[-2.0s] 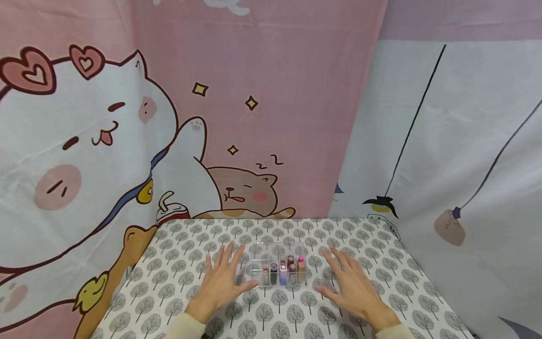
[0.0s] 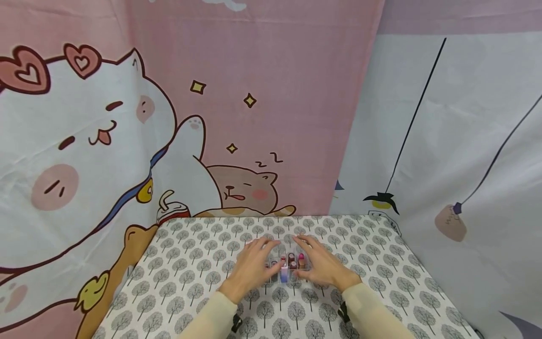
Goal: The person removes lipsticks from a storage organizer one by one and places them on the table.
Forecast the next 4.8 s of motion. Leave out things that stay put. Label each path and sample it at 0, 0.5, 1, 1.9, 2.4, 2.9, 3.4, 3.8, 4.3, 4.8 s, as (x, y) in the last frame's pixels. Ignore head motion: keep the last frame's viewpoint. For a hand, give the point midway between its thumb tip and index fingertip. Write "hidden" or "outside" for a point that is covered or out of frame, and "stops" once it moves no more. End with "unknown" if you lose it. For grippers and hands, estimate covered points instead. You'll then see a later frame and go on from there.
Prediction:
pale beige lipstick: (284, 261) (284, 261) (284, 260) (283, 259) (283, 258) (284, 256) (279, 253) (271, 248) (258, 243) (246, 241)
left hand: (288, 252) (291, 253) (292, 256) (291, 255) (290, 253) (291, 249) (286, 245) (277, 240) (264, 234) (251, 233)

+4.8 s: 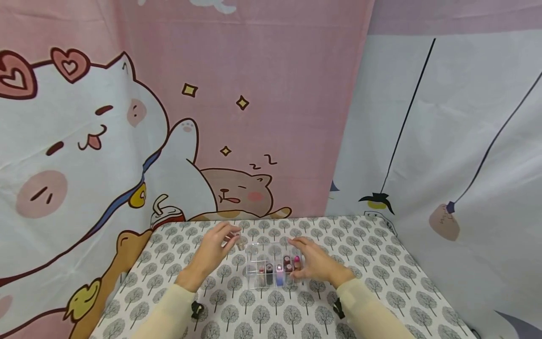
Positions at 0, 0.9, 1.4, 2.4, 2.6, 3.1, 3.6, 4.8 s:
pale beige lipstick: (240, 244) (232, 254) stops
left hand: (246, 236) (238, 248) (238, 251) (239, 248) (243, 247) (257, 247) (271, 249) (291, 257)

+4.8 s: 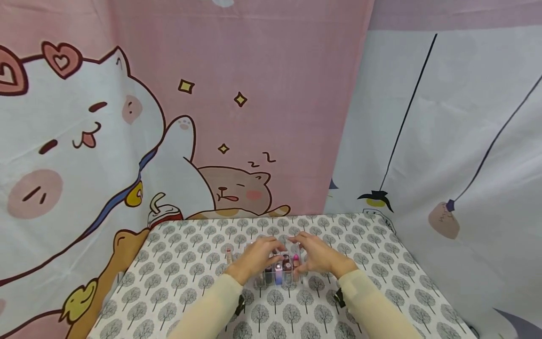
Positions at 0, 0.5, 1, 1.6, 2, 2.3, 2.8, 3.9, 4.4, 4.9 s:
reddish-brown lipstick: (286, 259) (286, 259) (286, 258) (285, 257) (285, 256) (284, 255) (284, 254) (278, 251) (269, 249) (260, 249)
left hand: (291, 256) (294, 258) (294, 260) (293, 258) (293, 257) (293, 255) (293, 253) (286, 249) (277, 248) (267, 247)

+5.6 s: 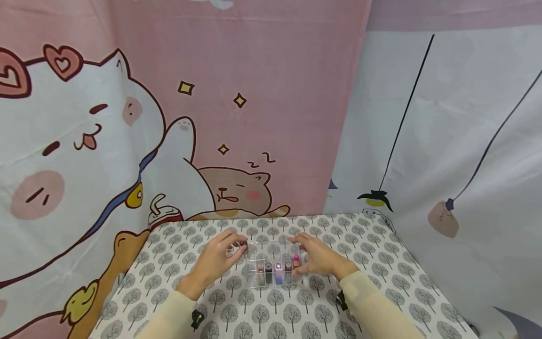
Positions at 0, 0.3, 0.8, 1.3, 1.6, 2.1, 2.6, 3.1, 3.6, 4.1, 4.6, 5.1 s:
reddish-brown lipstick: (244, 248) (236, 248) (224, 253) (217, 255) stops
left hand: (251, 246) (243, 248) (232, 254) (224, 256) (225, 254) (225, 253) (224, 251) (227, 249) (243, 246) (264, 248) (281, 251) (292, 254)

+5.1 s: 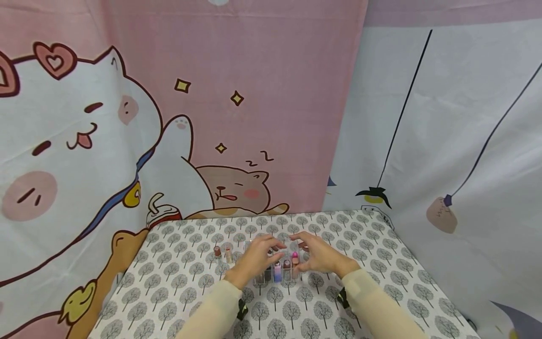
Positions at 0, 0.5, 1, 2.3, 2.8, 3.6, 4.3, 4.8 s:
bright pink lipstick: (295, 255) (295, 255) (295, 255) (292, 253) (292, 251) (278, 247) (262, 245) (249, 241)
left hand: (291, 252) (297, 253) (301, 255) (300, 250) (298, 247) (285, 243) (267, 240) (254, 236)

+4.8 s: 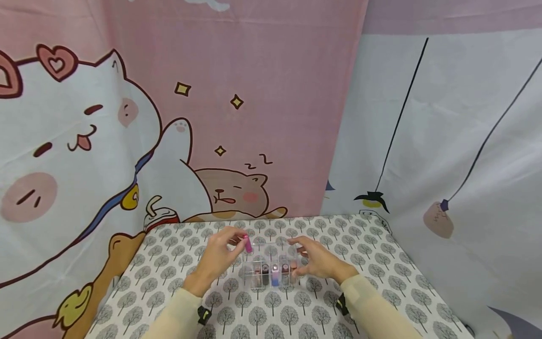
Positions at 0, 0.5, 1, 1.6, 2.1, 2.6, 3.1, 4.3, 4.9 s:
bright pink lipstick: (247, 244) (232, 240) (222, 238) (207, 242) (204, 249) (205, 257) stops
left hand: (252, 239) (237, 237) (226, 235) (211, 239) (207, 245) (210, 252) (209, 255) (210, 253) (213, 250)

